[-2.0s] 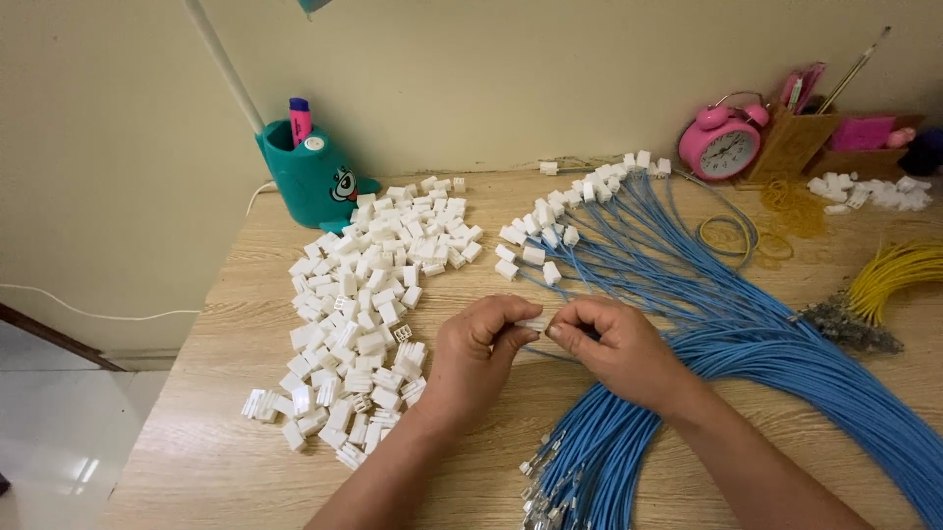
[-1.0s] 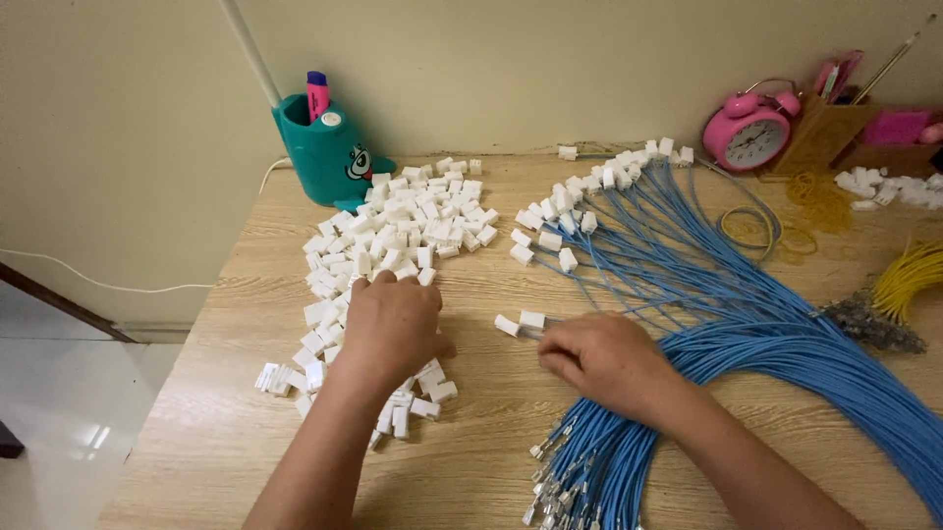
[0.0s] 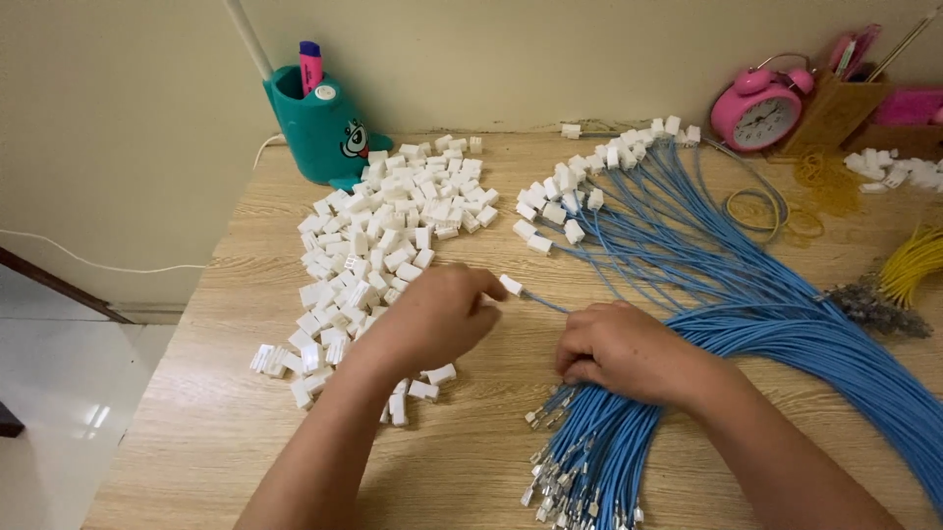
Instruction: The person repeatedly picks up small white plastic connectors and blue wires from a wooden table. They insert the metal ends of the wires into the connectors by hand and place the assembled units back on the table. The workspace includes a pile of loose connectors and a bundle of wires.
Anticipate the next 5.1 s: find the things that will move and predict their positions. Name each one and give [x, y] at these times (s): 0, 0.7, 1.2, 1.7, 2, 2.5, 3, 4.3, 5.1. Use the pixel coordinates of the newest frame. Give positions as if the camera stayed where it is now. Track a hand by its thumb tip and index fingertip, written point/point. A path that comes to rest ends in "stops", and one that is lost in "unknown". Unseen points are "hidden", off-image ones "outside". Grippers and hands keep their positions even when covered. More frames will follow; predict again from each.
white plastic connector: hidden [531, 325] [533, 289] [541, 300] [542, 301] [541, 302] [537, 293] [543, 295] [565, 253]
blue wire with metal terminal: hidden [653, 351] [665, 330] [665, 338] [662, 339] [674, 325] [679, 312] [679, 312] [676, 282]
left hand: [493, 312]/[501, 304] [532, 314]/[536, 306] [526, 283]/[533, 271] [540, 294]/[544, 280] [540, 297]/[544, 283] [534, 300]/[545, 283] [527, 291]/[539, 275] [535, 294]/[538, 279] [489, 286]/[497, 249]
right hand: [561, 375]/[572, 375] [569, 387]/[581, 384] [570, 360]/[577, 357] [569, 373]/[580, 372] [565, 379]/[578, 372] [577, 333]/[589, 342] [580, 303]/[577, 315] [570, 308]/[567, 317] [595, 279]/[595, 265]

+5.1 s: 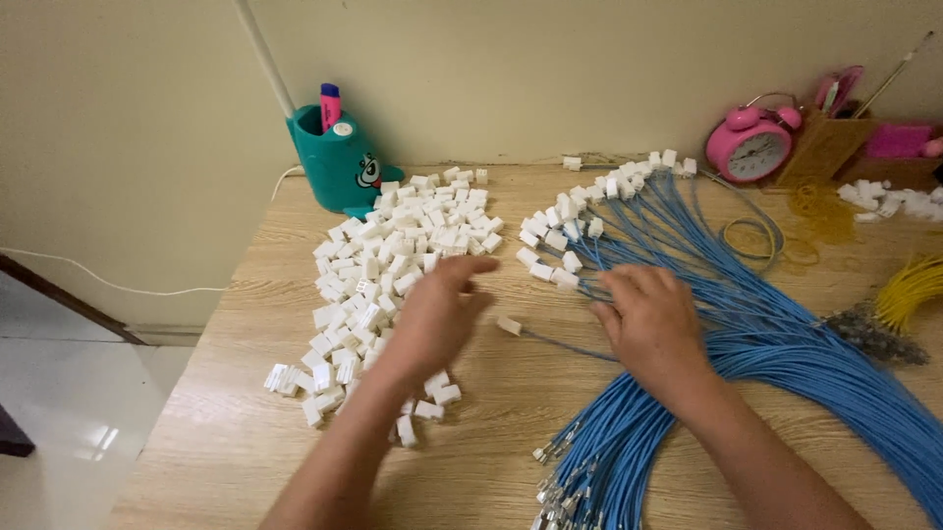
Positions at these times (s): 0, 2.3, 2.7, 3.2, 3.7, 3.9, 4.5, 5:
white plastic connector: [566, 278] [547, 268] stops
blue wire with metal terminal: hidden [659, 365] [664, 349] [680, 318] [679, 316] [679, 317] stops
right hand: [595, 304]/[595, 290] [549, 370]/[548, 379] [557, 344]/[552, 347] [585, 298]/[567, 289] [582, 302]/[572, 300] [584, 297]/[576, 294] [581, 309]/[573, 312] [579, 314]/[572, 315]

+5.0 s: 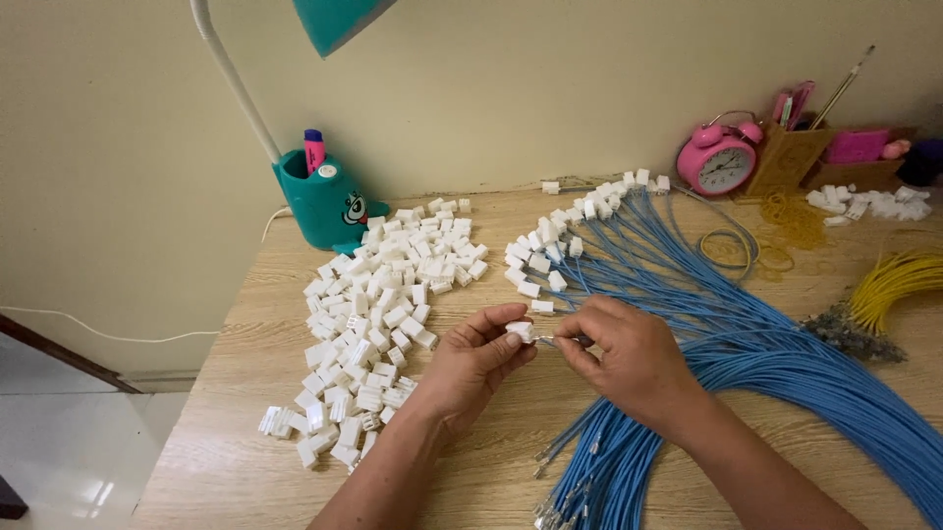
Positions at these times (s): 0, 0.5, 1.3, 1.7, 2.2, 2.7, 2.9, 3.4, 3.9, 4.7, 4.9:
white plastic connector: [520, 331] [530, 338] [532, 335] [504, 319] [502, 322] hidden hidden hidden hidden hidden hidden
blue wire with metal terminal: [656, 342] [655, 344] [650, 348] [604, 365] [604, 362] hidden hidden hidden hidden hidden hidden
blue wire with metal terminal: hidden hidden hidden [637, 390] [632, 382] [659, 342] [665, 342] [654, 347] stops
left hand: [521, 339]/[524, 308] [529, 344]/[535, 321] [535, 337]/[535, 318] [512, 334]/[500, 296] [446, 415]/[444, 393] [454, 428]/[451, 415] [486, 397]/[487, 387] [511, 334]/[513, 321] [516, 338]/[519, 318] [522, 339]/[527, 316] [524, 342]/[526, 321]
right hand: [564, 337]/[556, 339] [556, 343]/[556, 351] [552, 331]/[546, 339] [554, 453]/[560, 439] [551, 408]/[566, 416] [569, 322]/[574, 324] [574, 320]/[575, 325] [558, 332]/[554, 342] [565, 331]/[561, 347] stops

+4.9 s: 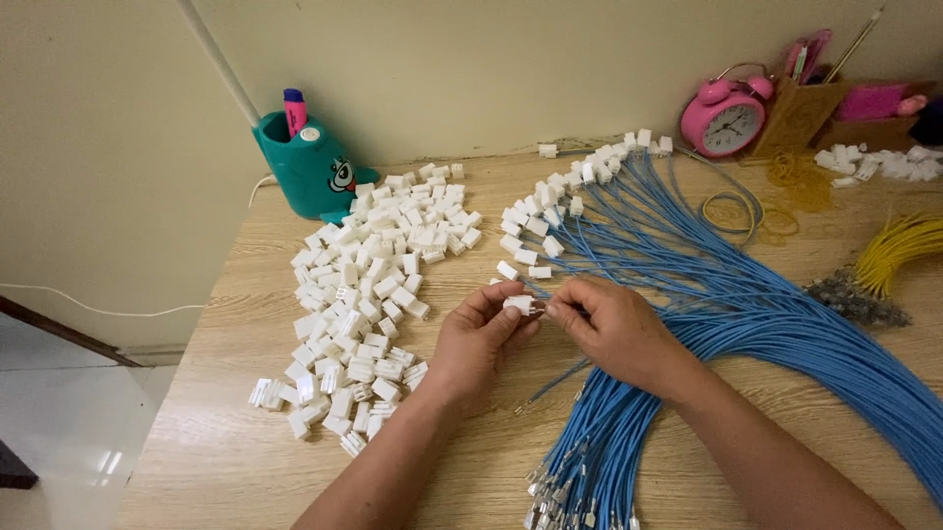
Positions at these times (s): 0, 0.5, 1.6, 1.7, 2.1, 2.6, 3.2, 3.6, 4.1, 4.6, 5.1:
white plastic connector: [519, 305] [522, 306] [527, 282] [521, 256] stops
white plastic connector: hidden hidden hidden hidden hidden [495, 299] [504, 299] [510, 301] [514, 304] stops
blue wire with metal terminal: [651, 312] [650, 313] [648, 308] [645, 289] hidden hidden hidden hidden hidden hidden hidden
blue wire with metal terminal: hidden hidden hidden hidden [635, 341] [641, 315] [638, 312] [643, 312] [640, 314] [639, 313] [646, 317]
left hand: [517, 310]/[519, 288] [522, 313]/[521, 291] [505, 312]/[497, 263] [462, 320]/[465, 275] [431, 395]/[429, 371] [491, 301]/[492, 282] [494, 293]/[502, 286] [497, 294]/[505, 289] [507, 301]/[508, 295] [512, 307]/[508, 300] [520, 306]/[514, 295]
right hand: [557, 301]/[560, 318] [553, 310]/[551, 318] [556, 287]/[547, 291] [568, 286]/[563, 269] [540, 386]/[544, 381] [549, 305]/[548, 314] [544, 312]/[542, 313] [552, 310]/[547, 311] [545, 311]/[542, 311] [540, 314]/[535, 322] [542, 307]/[536, 306]

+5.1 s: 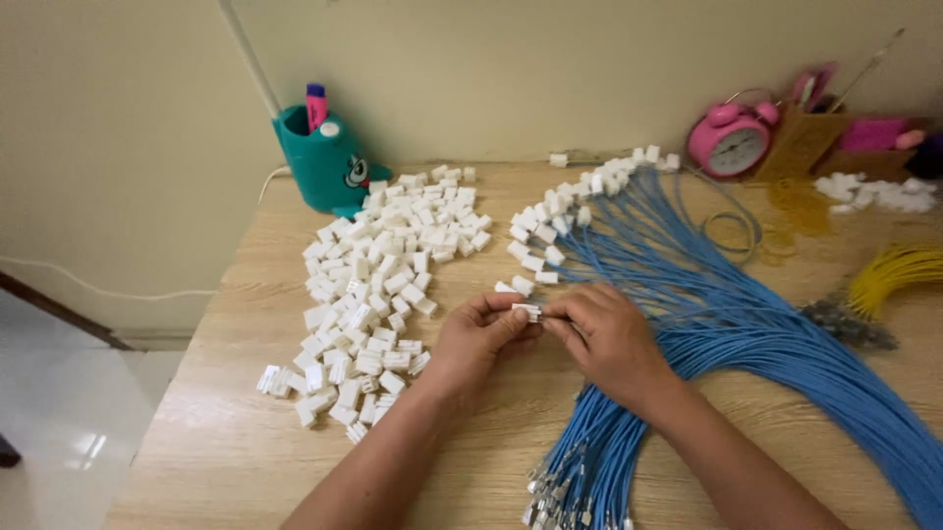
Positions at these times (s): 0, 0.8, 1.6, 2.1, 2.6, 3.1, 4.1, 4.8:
white plastic connector: hidden hidden hidden hidden hidden hidden [552, 292] [518, 281]
blue wire with metal terminal: hidden [686, 357] [655, 323] [660, 319] [654, 317] [651, 310] [655, 310] [648, 304]
left hand: [526, 309]/[520, 299] [552, 400]/[548, 354] [426, 375]/[431, 358] [397, 416]/[416, 366] [406, 365]/[406, 359] [400, 388]/[408, 370] [542, 284]/[539, 264] [505, 285]/[504, 271]
right hand: [549, 311]/[543, 310] [615, 380]/[622, 387] [556, 292]/[556, 305] [558, 291]/[566, 307] [558, 291]/[566, 311] [558, 278]/[569, 302] [560, 281]/[562, 291] [557, 279]/[555, 277]

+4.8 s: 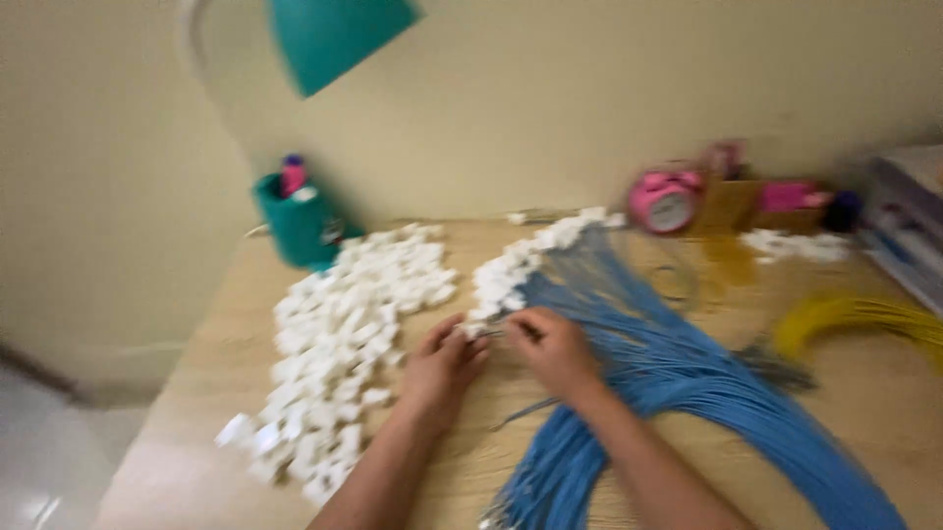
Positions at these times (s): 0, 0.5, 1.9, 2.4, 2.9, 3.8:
white plastic connector: [474, 328] [465, 328] [469, 328] [474, 331] [478, 338] [500, 329]
left hand: [462, 333]/[462, 319] [453, 324]/[460, 315] [457, 322]/[460, 321] [465, 324]/[466, 325] [472, 334]/[471, 335] [386, 356]/[387, 352]
right hand: [509, 327]/[507, 325] [505, 330]/[504, 330] [494, 335]/[491, 339] [492, 337]/[487, 335] [488, 343]/[490, 349] [498, 419]/[503, 416]

